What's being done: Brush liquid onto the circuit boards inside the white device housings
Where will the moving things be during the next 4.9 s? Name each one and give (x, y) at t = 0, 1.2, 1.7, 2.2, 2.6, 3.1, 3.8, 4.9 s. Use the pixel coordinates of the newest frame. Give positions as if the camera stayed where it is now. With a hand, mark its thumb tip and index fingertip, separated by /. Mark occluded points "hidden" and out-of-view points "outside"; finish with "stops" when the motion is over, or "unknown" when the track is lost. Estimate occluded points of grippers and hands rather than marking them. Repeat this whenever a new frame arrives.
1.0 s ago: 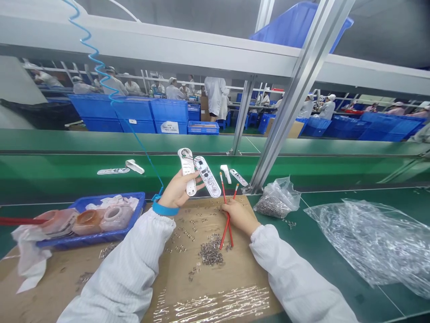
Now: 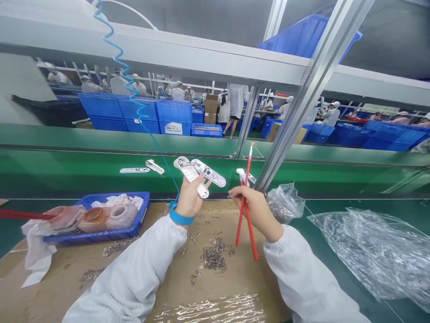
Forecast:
white device housing with circuit board: (200, 173) (186, 176) (187, 176) (192, 177) (192, 178) (196, 174) (218, 190) (220, 192)
pair of red paintbrushes: (245, 205) (210, 203) (212, 208) (218, 209) (214, 218) (275, 213) (327, 231) (343, 238)
left hand: (205, 173)/(197, 162) (196, 177)/(180, 167) (194, 176)/(180, 166) (201, 178)/(187, 165) (197, 178)/(187, 169) (199, 172)/(188, 161) (219, 188)/(217, 180) (220, 190)/(218, 180)
right hand: (237, 196)/(231, 198) (208, 193)/(209, 201) (213, 196)/(208, 202) (219, 198)/(210, 203) (216, 205)/(203, 201) (270, 207)/(253, 190) (318, 222)/(300, 226) (340, 237)/(320, 235)

